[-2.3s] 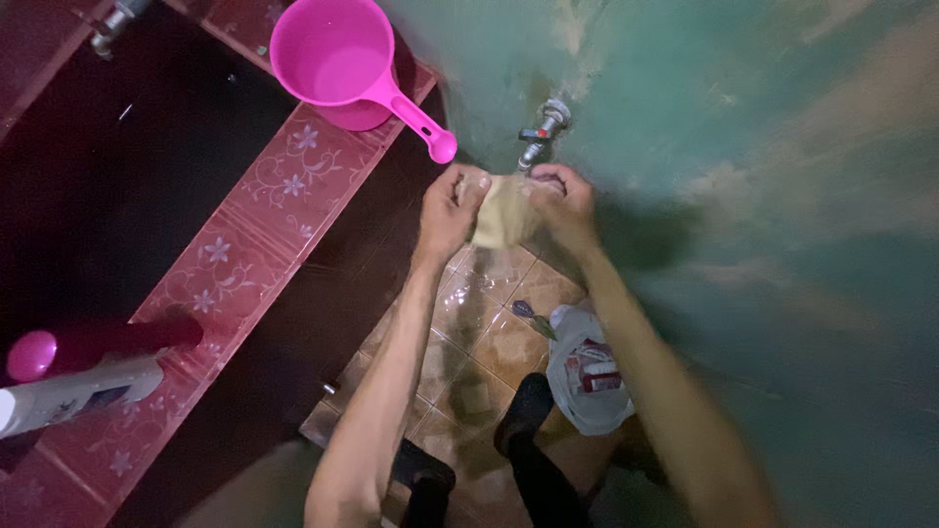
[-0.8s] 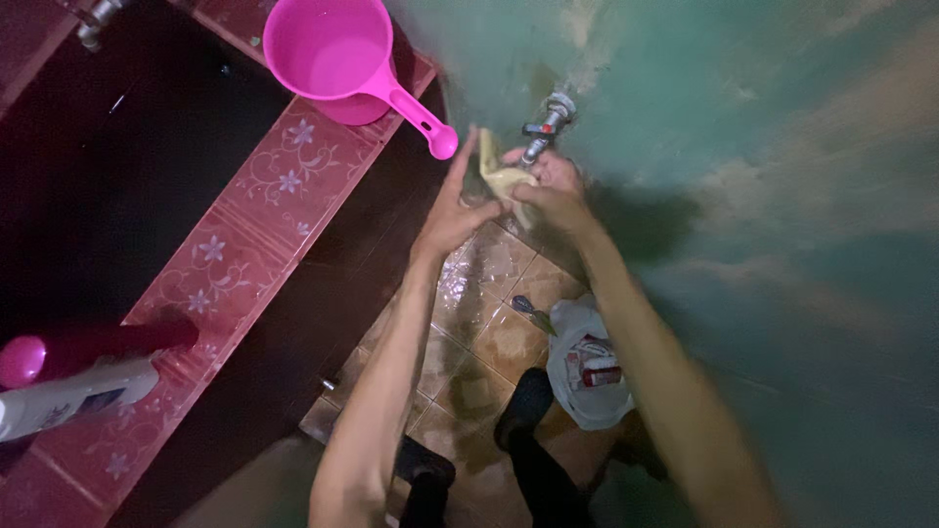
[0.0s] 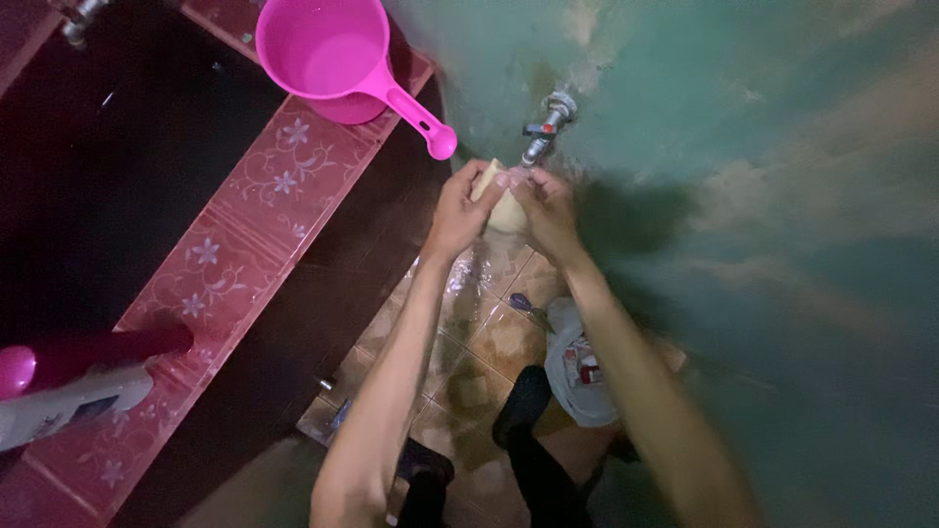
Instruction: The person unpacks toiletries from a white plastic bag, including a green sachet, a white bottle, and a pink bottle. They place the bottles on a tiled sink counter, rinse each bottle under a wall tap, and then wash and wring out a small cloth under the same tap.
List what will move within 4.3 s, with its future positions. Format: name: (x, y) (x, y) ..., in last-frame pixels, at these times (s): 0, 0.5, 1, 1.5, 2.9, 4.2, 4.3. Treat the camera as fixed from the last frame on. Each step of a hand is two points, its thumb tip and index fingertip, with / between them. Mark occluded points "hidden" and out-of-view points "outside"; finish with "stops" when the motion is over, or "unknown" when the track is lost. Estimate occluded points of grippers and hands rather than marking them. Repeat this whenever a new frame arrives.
small pale yellow cloth: (503, 204) (512, 214) (505, 204) (511, 188) (464, 218) (149, 388) (114, 438)
left hand: (506, 179)/(502, 169) (493, 157)/(500, 165) (470, 165)/(475, 172) (502, 221)/(505, 160) (452, 207)/(456, 198) (140, 413)/(154, 396) (136, 412)/(155, 398)
right hand: (516, 184)/(509, 179) (523, 177)/(521, 191) (513, 203)/(516, 204) (516, 199)/(509, 182) (518, 203)/(526, 181) (228, 384)/(255, 337) (137, 493)/(150, 446)

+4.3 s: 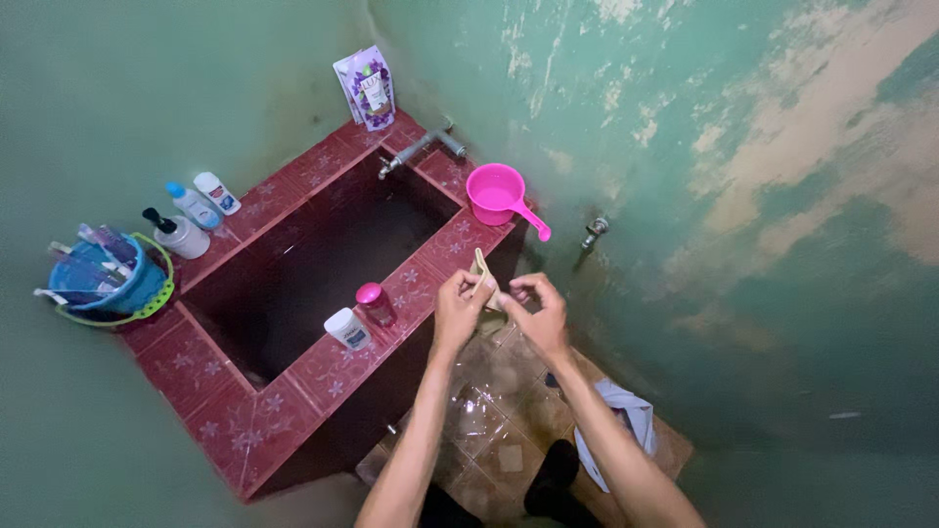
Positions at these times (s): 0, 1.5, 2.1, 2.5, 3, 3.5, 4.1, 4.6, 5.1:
small pale yellow cloth: (487, 286) (510, 314) (518, 309) (513, 295) (511, 294) (511, 288) (526, 313) (549, 318) (537, 315)
left hand: (491, 282)/(488, 284) (495, 315)/(495, 304) (475, 299)/(472, 292) (517, 309)/(514, 293) (513, 309)/(510, 295) (520, 309)/(520, 294) (504, 321)/(485, 290) (536, 320)/(535, 310) (524, 325)/(520, 306)
right hand: (501, 297)/(511, 282) (530, 305)/(529, 300) (562, 288)/(561, 285) (525, 300)/(524, 291) (529, 300)/(529, 289) (527, 300)/(525, 289) (543, 300)/(536, 296) (586, 314)/(577, 294) (543, 304)/(546, 301)

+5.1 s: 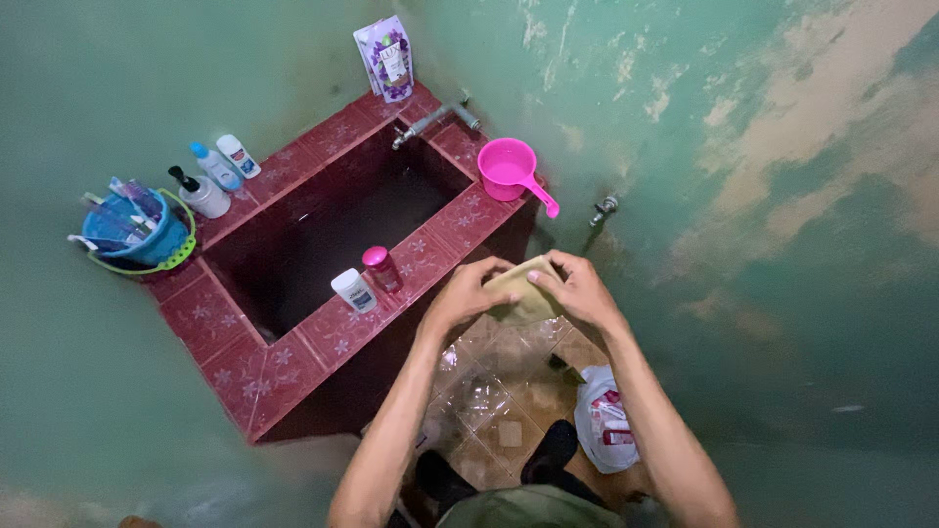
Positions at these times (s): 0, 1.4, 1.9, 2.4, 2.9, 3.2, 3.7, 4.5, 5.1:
small pale yellow cloth: (525, 287) (509, 273) (510, 279) (515, 297) (515, 292) (509, 282) (513, 278) (522, 297) (517, 319)
left hand: (511, 296)/(509, 278) (510, 292)/(513, 279) (519, 304)/(493, 255) (497, 291)/(506, 278) (504, 279)/(501, 276) (498, 273)/(495, 274) (506, 285)/(504, 286) (505, 285)/(514, 272) (502, 311)/(504, 299)
right hand: (532, 277)/(535, 275) (517, 281)/(522, 267) (542, 275)/(537, 268) (540, 280)/(535, 295) (513, 310)/(514, 310) (510, 299)/(508, 276) (516, 271)/(520, 267) (523, 296)/(521, 289) (520, 335)/(520, 317)

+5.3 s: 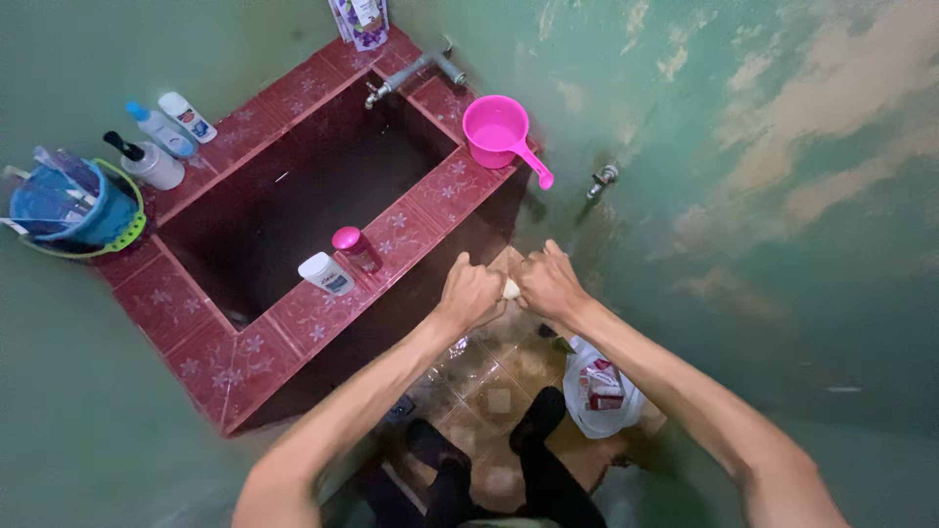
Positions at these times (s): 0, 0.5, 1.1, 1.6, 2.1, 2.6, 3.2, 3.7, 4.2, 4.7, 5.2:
small pale yellow cloth: (511, 289) (510, 281) (503, 307) (493, 304) (491, 306) (481, 297) (435, 308) (401, 315) (388, 289) (404, 245) (413, 220)
left hand: (499, 294)/(492, 294) (519, 291)/(516, 281) (487, 302)/(492, 293) (478, 296)/(476, 295) (493, 318)/(492, 315) (484, 306)/(482, 285) (416, 314)/(408, 287) (384, 307)/(379, 290) (379, 269)/(379, 260) (425, 266)/(402, 236) (379, 226)/(379, 215)
right hand: (519, 298)/(522, 283) (503, 279)/(520, 271) (508, 305)/(501, 293) (490, 322)/(480, 297) (486, 301)/(490, 293) (491, 309)/(490, 280) (459, 322)/(462, 312) (427, 325)/(425, 312) (403, 320)/(400, 305) (411, 244)/(411, 240) (436, 194)/(434, 193)

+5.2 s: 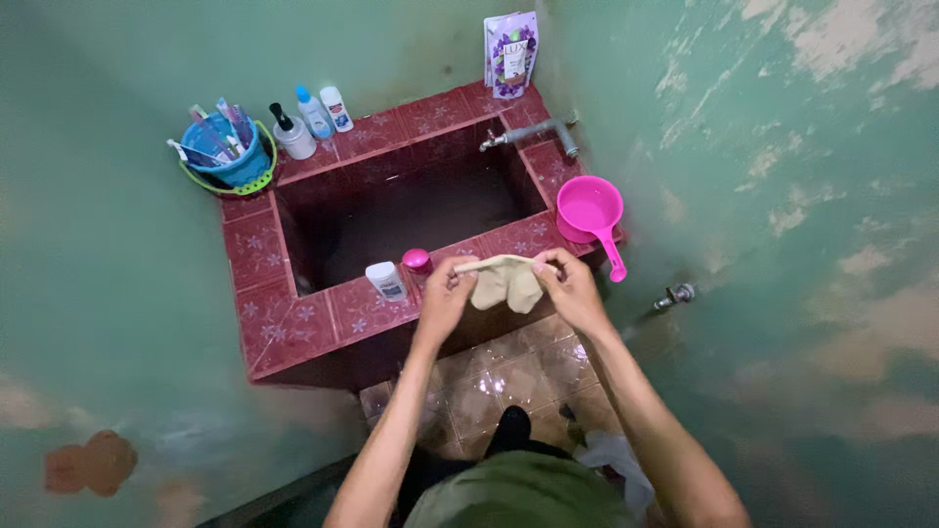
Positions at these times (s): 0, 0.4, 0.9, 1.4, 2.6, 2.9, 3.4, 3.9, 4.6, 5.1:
small pale yellow cloth: (506, 282) (515, 274) (489, 277) (485, 280) (490, 286) (472, 301) (479, 290) (476, 269) (471, 262) (473, 283)
left hand: (474, 274)/(478, 264) (475, 256)/(476, 253) (447, 263)/(447, 260) (449, 274)/(433, 256) (477, 285)/(468, 265) (477, 289)/(480, 273) (436, 282)/(438, 277) (464, 272)/(462, 263) (461, 275)/(469, 261) (460, 271)/(450, 245)
right hand: (536, 268)/(535, 267) (555, 248)/(553, 242) (531, 263)/(532, 262) (503, 262)/(507, 253) (484, 297)/(491, 257) (489, 271)/(490, 265) (527, 261)/(527, 257) (492, 268)/(498, 255) (467, 277)/(474, 256) (490, 273)/(492, 259)

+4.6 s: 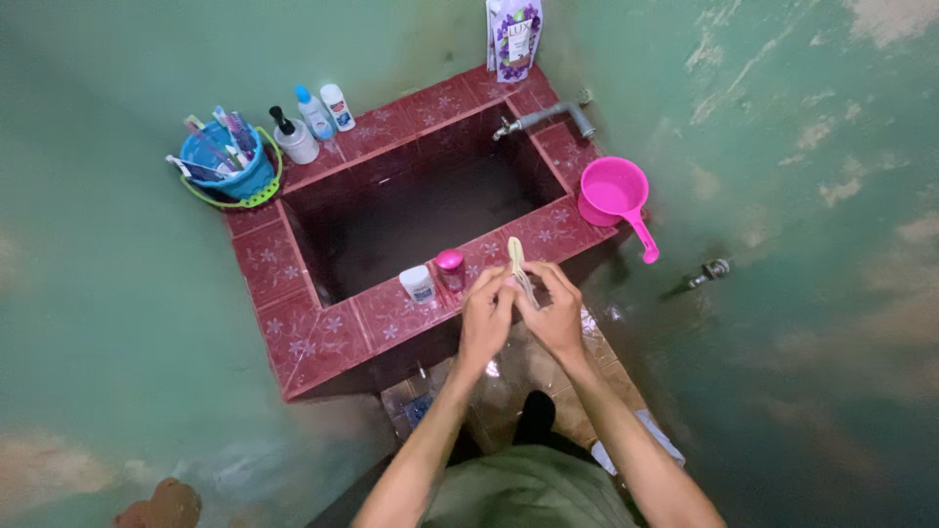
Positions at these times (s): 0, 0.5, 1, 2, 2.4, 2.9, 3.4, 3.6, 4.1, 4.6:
small pale yellow cloth: (519, 268) (518, 287) (514, 306) (515, 315) (493, 327) (438, 336) (417, 340) (420, 337) (432, 333) (384, 283)
white shampoo bottle: (418, 285) (418, 285) (418, 285) (418, 285) (418, 285) (418, 285) (418, 285) (416, 296) (416, 298) (400, 323)
left hand: (509, 282)/(515, 266) (505, 277)/(489, 250) (515, 285)/(514, 275) (513, 330)/(504, 311) (492, 337)/(483, 326) (433, 337)/(442, 334) (406, 331)/(395, 318) (410, 315)/(385, 281) (408, 307)/(394, 288) (381, 313)/(365, 281)
right hand: (517, 284)/(523, 262) (535, 276)/(535, 262) (521, 288)/(520, 277) (522, 300)/(515, 275) (503, 316)/(494, 301) (439, 373)/(439, 315) (442, 359)/(427, 326) (443, 358)/(428, 327) (448, 350)/(440, 320) (391, 324)/(373, 289)

